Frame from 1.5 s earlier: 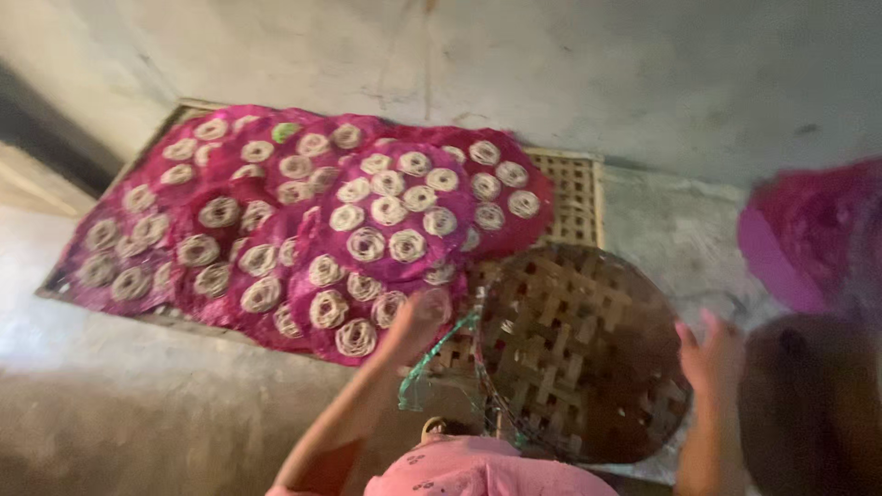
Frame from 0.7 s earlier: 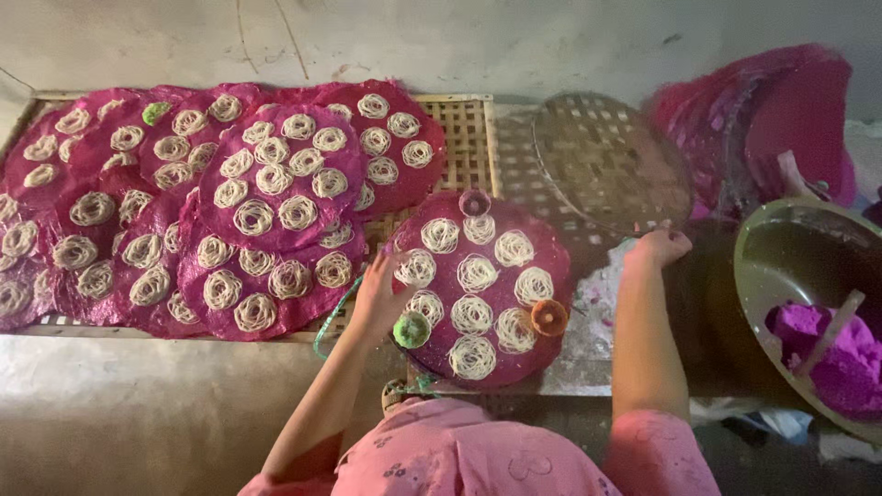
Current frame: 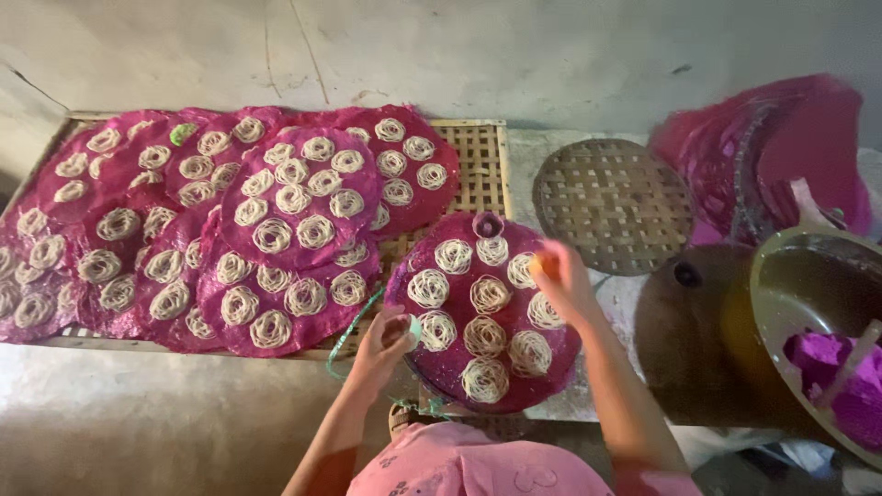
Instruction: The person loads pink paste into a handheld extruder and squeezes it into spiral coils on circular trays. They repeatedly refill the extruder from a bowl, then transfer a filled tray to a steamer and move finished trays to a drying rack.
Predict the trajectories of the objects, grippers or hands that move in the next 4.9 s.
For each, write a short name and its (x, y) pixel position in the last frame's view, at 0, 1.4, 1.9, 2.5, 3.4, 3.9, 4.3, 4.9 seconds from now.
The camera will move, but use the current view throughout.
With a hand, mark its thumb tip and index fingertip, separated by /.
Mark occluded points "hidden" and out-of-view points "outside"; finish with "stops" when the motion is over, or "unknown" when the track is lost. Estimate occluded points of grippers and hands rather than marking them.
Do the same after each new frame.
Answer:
dark-rimmed round woven bamboo tray: hidden hidden hidden (485, 314) (581, 222) (609, 204) stops
dark pink round sheet with white coils: (485, 311) (485, 311) (493, 307) (451, 171) stops
small orange cup: (544, 265) hidden hidden hidden hidden (624, 310) stops
small green cup: hidden hidden hidden hidden hidden (439, 254) (388, 295) hidden
small dark purple cup: hidden hidden hidden hidden hidden (565, 304) (606, 346) (606, 346)
small blue cup: hidden hidden hidden hidden (437, 378) (437, 378) (437, 381) (490, 389)
left hand: (418, 331)/(408, 302) (402, 305)/(389, 288) (410, 278)/(406, 270) (370, 172)/(363, 186) (482, 213)/(473, 179) (459, 257)/(438, 216) (410, 301)/(389, 265) (467, 420)/(454, 343)
right hand: (526, 260)/(539, 237) (577, 289)/(598, 268) (571, 256)/(577, 252) (565, 143)/(597, 127) (685, 283)/(684, 275) (545, 304)/(576, 267) (450, 398)/(437, 360) (479, 398)/(487, 350)

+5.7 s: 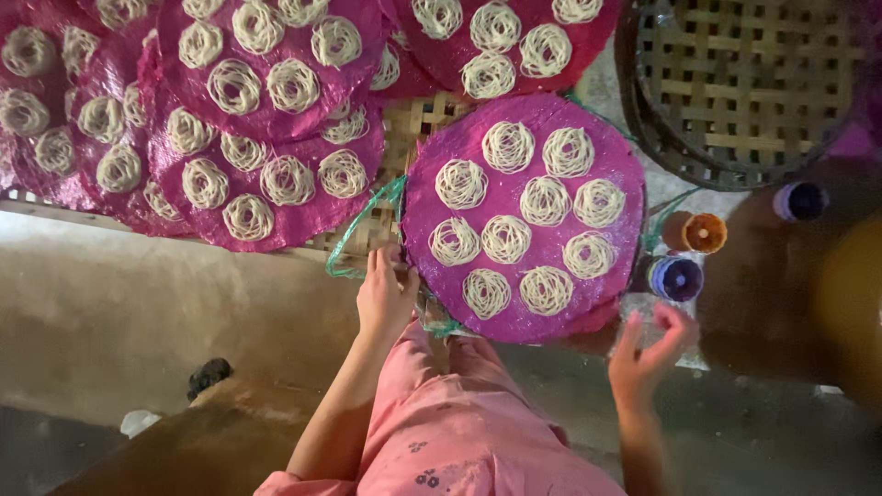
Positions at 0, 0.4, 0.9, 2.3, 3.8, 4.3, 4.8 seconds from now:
woven bamboo tray with green strings: hidden hidden hidden hidden (498, 264) (478, 260) (560, 266)
magenta round sheet with white coils: (524, 218) (523, 215) (516, 230) (531, 272) (360, 120) (360, 120) hidden
left hand: (416, 268)/(396, 249) (413, 279)/(391, 262) (420, 292)/(392, 279) (483, 183)/(480, 157) (396, 268)/(392, 259) (332, 260)/(329, 231) (308, 267)/(295, 209)
right hand: (633, 312)/(658, 304) (606, 332)/(605, 332) (593, 319)/(600, 326) (618, 295)/(625, 301) (649, 285)/(652, 286) (628, 289)/(628, 261) outside/(808, 466)

